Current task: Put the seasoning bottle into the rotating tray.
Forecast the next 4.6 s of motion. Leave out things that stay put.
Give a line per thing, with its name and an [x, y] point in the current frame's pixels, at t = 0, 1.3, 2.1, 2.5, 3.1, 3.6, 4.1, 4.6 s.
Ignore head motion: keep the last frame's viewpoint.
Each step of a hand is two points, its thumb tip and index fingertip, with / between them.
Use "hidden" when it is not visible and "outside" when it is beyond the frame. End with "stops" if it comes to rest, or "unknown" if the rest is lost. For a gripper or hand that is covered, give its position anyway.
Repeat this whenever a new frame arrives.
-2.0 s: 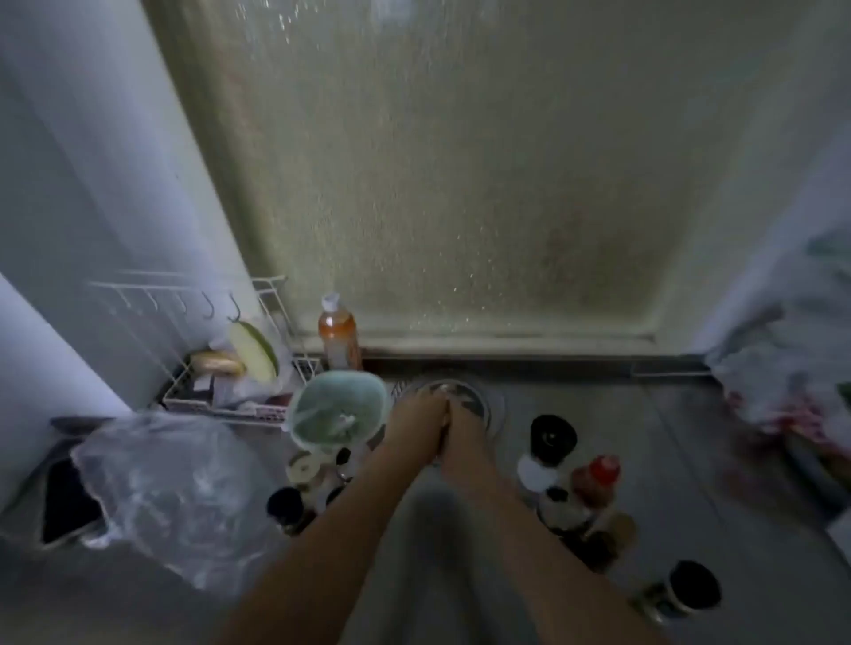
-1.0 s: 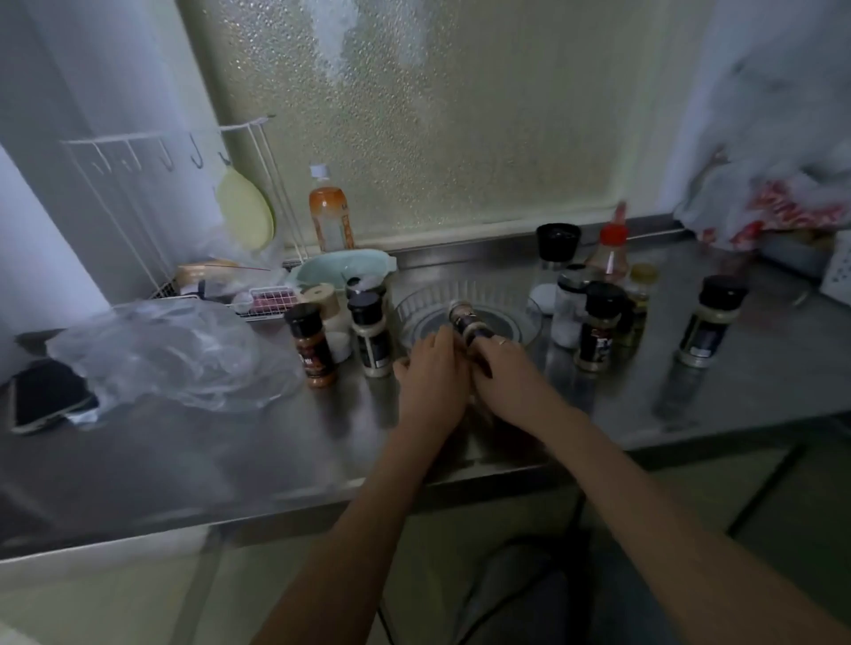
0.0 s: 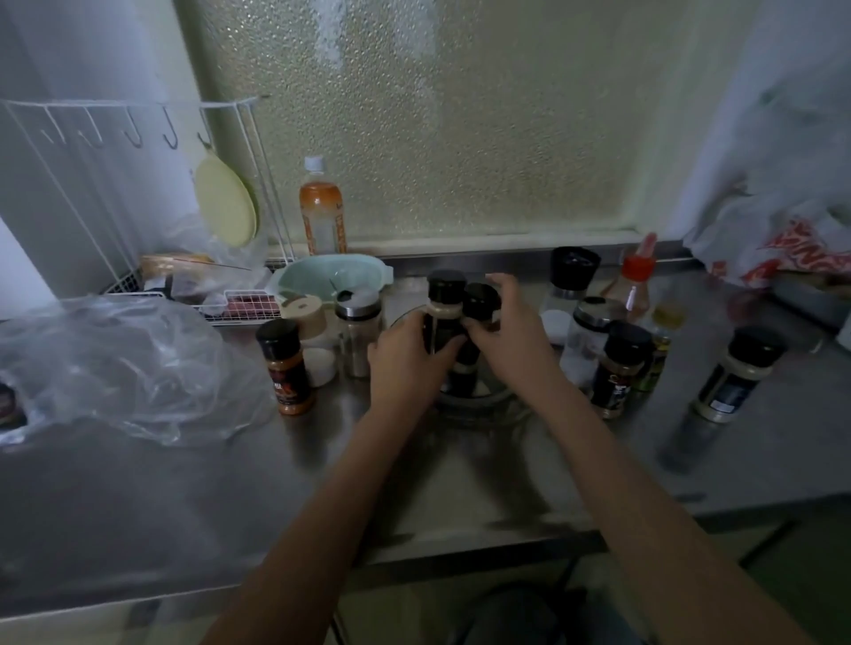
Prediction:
clear round rotating tray: [468, 372] [468, 372] [468, 372] [468, 372] [468, 372] [468, 372] [477, 392] [472, 372]
black-capped dark-label spice bottle: [473, 330] [482, 294] stops
black-capped pale spice bottle: [443, 317] [457, 288] stops
black-capped orange spice bottle: [286, 367] [440, 333] [458, 347] stops
black-capped spice bottle with red-black label: [618, 370] [521, 346] [509, 344] stops
steel-lidded jar of brown seasoning: [359, 331] [359, 331] [368, 320] [361, 312] [401, 316] [431, 330] [554, 283] [554, 283]
steel-lidded jar of white seasoning: [588, 340] [588, 340] [593, 334] [611, 317] [525, 336] [529, 333] [441, 279] [441, 279]
beige-capped salt shaker: [310, 340] [310, 340] [310, 340] [310, 340] [310, 340] [310, 340] [310, 340] [289, 315]
left hand: [462, 335]/[438, 336] [465, 338]/[422, 281] [385, 333]/[343, 294] [383, 318]/[339, 286] [419, 321]/[378, 281] [439, 336]/[410, 295] [427, 346]/[412, 358] [344, 335]/[297, 309]
right hand: [462, 319]/[482, 277] [505, 351]/[547, 299] [574, 324]/[620, 294] [576, 319]/[635, 290] [525, 330]/[541, 293] [518, 346]/[550, 298] [532, 359]/[531, 342] [626, 354]/[682, 335]

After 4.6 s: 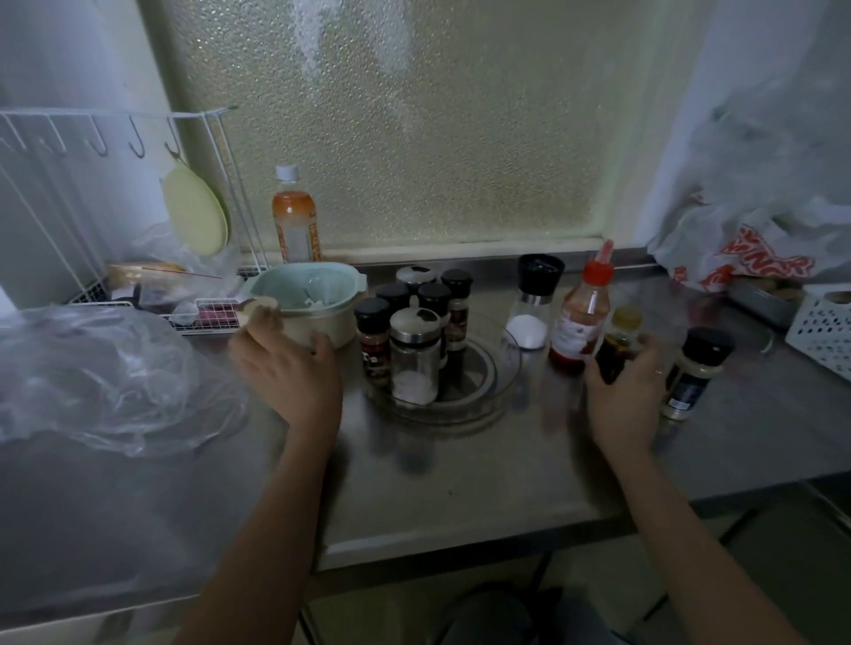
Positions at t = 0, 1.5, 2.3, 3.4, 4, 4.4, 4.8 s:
black-capped beige spice bottle: [693, 374] [695, 366] [438, 355] [428, 354] [430, 344] [429, 349] [425, 351]
beige-capped salt shaker: [259, 323] [379, 330] stops
small yellow-capped oil bottle: [616, 346] [393, 332] stops
red-nozzle sauce bottle: [582, 317] [582, 317] [582, 317] [480, 337] [450, 281] stops
black-topped glass salt grinder: [533, 302] [533, 302] [533, 302] [533, 302] [541, 299] [527, 339] [474, 333]
left hand: [315, 342]/[267, 316] [476, 401]/[459, 387] [456, 375]/[418, 342] [447, 373]/[407, 335] [446, 371]/[412, 344] [441, 367]/[421, 374] [445, 382]/[422, 397]
right hand: [589, 357]/[641, 337] [666, 355]/[701, 349] [459, 340]/[473, 307] [464, 341]/[493, 314] [518, 301]/[551, 287] [506, 340]/[550, 307] [452, 333]/[489, 299]

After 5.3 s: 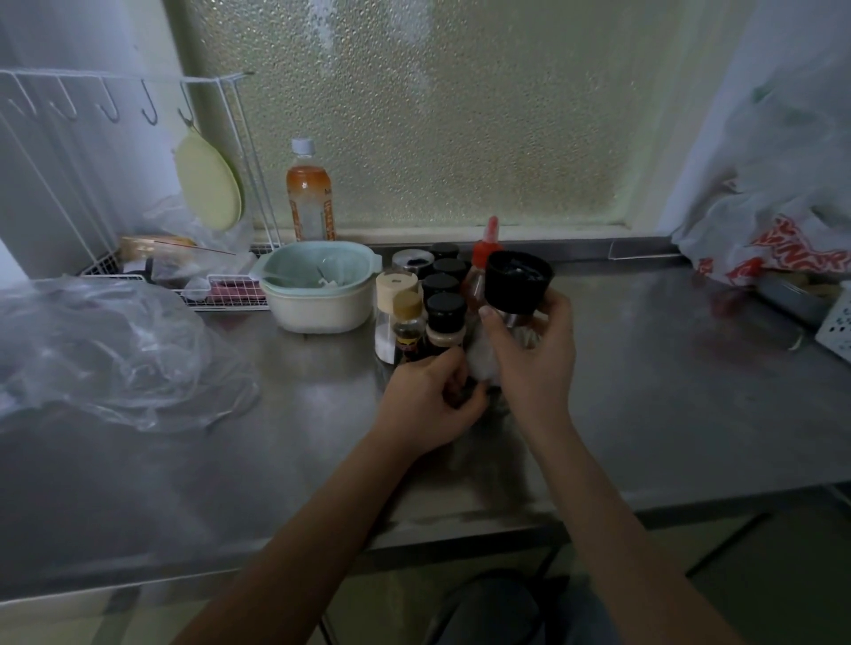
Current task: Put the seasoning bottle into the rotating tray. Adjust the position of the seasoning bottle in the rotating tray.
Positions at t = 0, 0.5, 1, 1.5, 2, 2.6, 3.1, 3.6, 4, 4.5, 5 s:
clear round rotating tray: [463, 372] [442, 371] [462, 378] [455, 369] [455, 371] [456, 370] [447, 376] stops
black-capped orange spice bottle: [468, 258] [468, 258] [468, 258] [468, 258] [468, 258] [468, 258] [407, 328] [401, 331] [384, 318] [346, 332] [307, 347]
black-capped spice bottle with red-black label: [441, 255] [441, 255] [441, 255] [441, 255] [441, 255] [441, 255] [431, 353] [428, 369] [420, 350] [414, 324] [401, 334]
steel-lidded jar of brown seasoning: [540, 270] [540, 270] [540, 270] [540, 270] [540, 270] [390, 258] [341, 253] [311, 287] [295, 293] [325, 307] [406, 325]
black-topped glass salt grinder: [507, 313] [510, 321] [527, 324] [539, 295] [515, 262] [426, 244] stops
left hand: [481, 381]/[456, 386] [499, 404]/[492, 396] [376, 300]/[371, 302] [380, 280]/[406, 274] [371, 300]/[386, 275] [393, 306]/[415, 277] [368, 252]/[350, 235] [361, 275]/[337, 261] [360, 286]/[335, 270] [381, 304]/[340, 284] [447, 327]/[412, 297]
right hand: [484, 310]/[522, 286] [478, 333]/[517, 296] [502, 334]/[529, 277] [515, 311]/[530, 275] [530, 274]/[508, 277] [513, 232]/[513, 216] [405, 345]/[419, 274] [383, 348]/[395, 282] [380, 311]/[375, 271] [381, 299]/[370, 277] [439, 296]/[429, 280]

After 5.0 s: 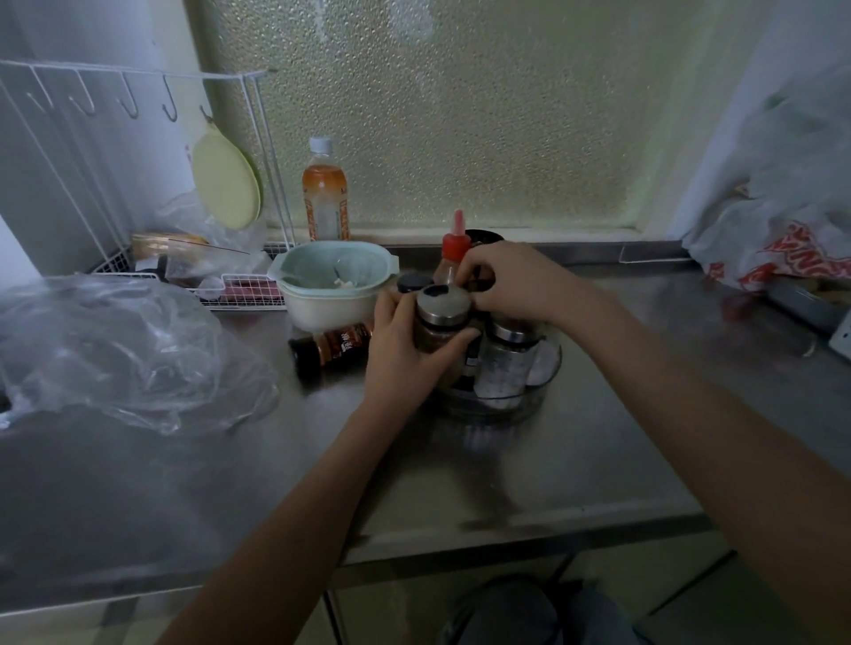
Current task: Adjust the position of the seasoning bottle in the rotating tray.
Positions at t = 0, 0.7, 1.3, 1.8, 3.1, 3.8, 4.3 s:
black-capped orange spice bottle: [331, 350] [351, 337] [373, 323] [417, 322] [413, 323] [428, 330] [421, 329]
steel-lidded jar of brown seasoning: [443, 330] [496, 358] stops
red-nozzle sauce bottle: [453, 263] [453, 263] [453, 263] [453, 263] [455, 299] stops
black-topped glass salt grinder: [481, 243] [481, 243] [481, 243] [481, 243] [481, 243] [435, 244] [477, 142]
left hand: [474, 330]/[436, 299] [356, 319]/[340, 316] [407, 315]/[361, 284] [447, 320]/[405, 281] [413, 302]/[429, 296] [429, 324]/[430, 309] [420, 319]/[431, 303]
right hand: [464, 299]/[453, 283] [468, 291]/[453, 295] [518, 321]/[518, 290] [539, 339]/[564, 305] [455, 241]/[448, 246] [429, 261]/[423, 234] [487, 115]/[524, 73]

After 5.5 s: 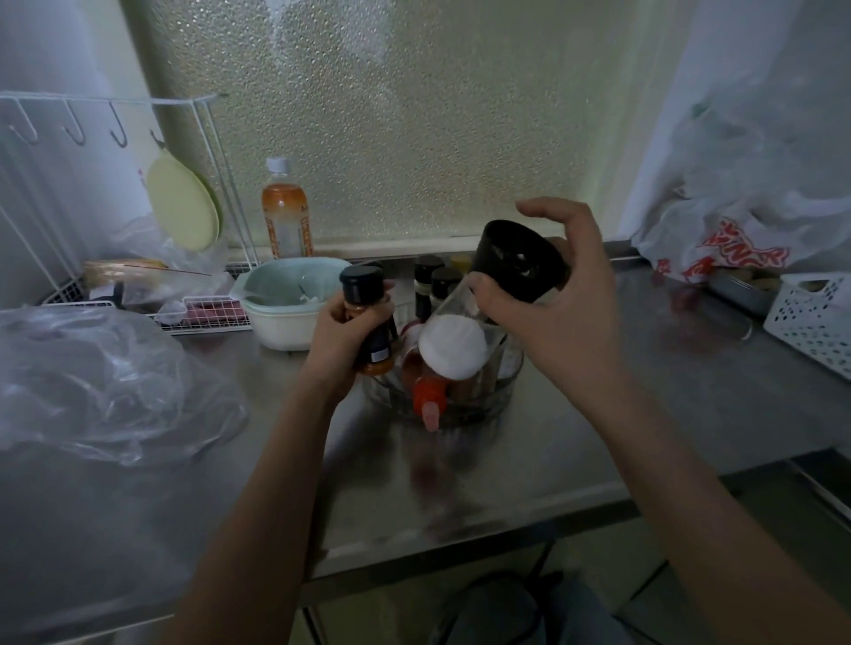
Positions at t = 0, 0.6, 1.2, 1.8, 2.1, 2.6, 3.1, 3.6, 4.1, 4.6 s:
black-capped orange spice bottle: [368, 319] [396, 310] hidden hidden hidden hidden [282, 384] [282, 384] [282, 384] [289, 367]
red-nozzle sauce bottle: [423, 372] [423, 372] [418, 367] [384, 318] [384, 309] [384, 317] [390, 331] [378, 336] [398, 344] [439, 333]
black-topped glass salt grinder: [487, 303] [526, 337] [498, 353] [466, 332] [416, 330] [432, 358] [452, 339] [475, 324] [510, 318] [510, 318]
left hand: [393, 312]/[391, 295] [425, 320]/[409, 288] [377, 375]/[419, 333] [387, 286]/[379, 285] [399, 277]/[385, 268] [400, 279]/[388, 274] [407, 291]/[393, 293] [379, 298]/[370, 300] [413, 315]/[391, 307] [305, 368]/[270, 361]
right hand: [471, 281]/[519, 213] [509, 322]/[560, 254] [483, 331]/[527, 269] [447, 316]/[488, 257] [386, 326]/[422, 271] [417, 368]/[427, 323] [433, 346]/[453, 284] [446, 339]/[490, 266] [425, 369]/[439, 306] [404, 349]/[442, 297]

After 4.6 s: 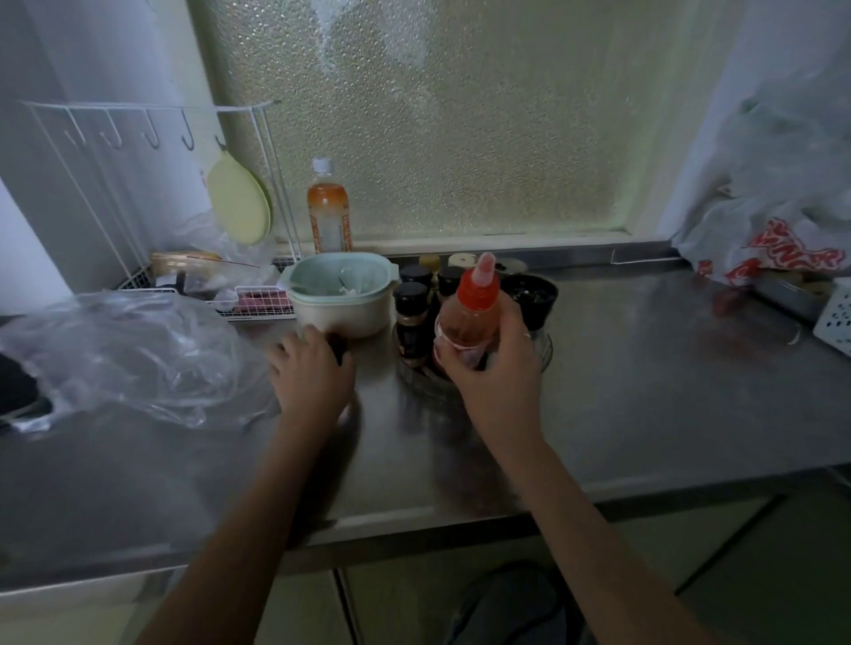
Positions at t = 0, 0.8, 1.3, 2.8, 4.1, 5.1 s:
black-capped orange spice bottle: [330, 351] [459, 338] [471, 343] [449, 309] stops
black-capped spice bottle with red-black label: [412, 326] [412, 326] [412, 326] [450, 375] [442, 363] [465, 344]
red-nozzle sauce bottle: [469, 323] [538, 348] [547, 345] [512, 325] [482, 331] [526, 328]
left hand: [343, 353]/[312, 346] [466, 350]/[466, 299] [479, 345]/[483, 293] [457, 342]/[437, 315] [441, 339]/[440, 330] [410, 334]/[406, 313]
right hand: [437, 336]/[473, 289] [507, 356]/[553, 322] [519, 358]/[567, 321] [493, 335]/[535, 295] [456, 361]/[514, 322] [500, 370]/[543, 344]

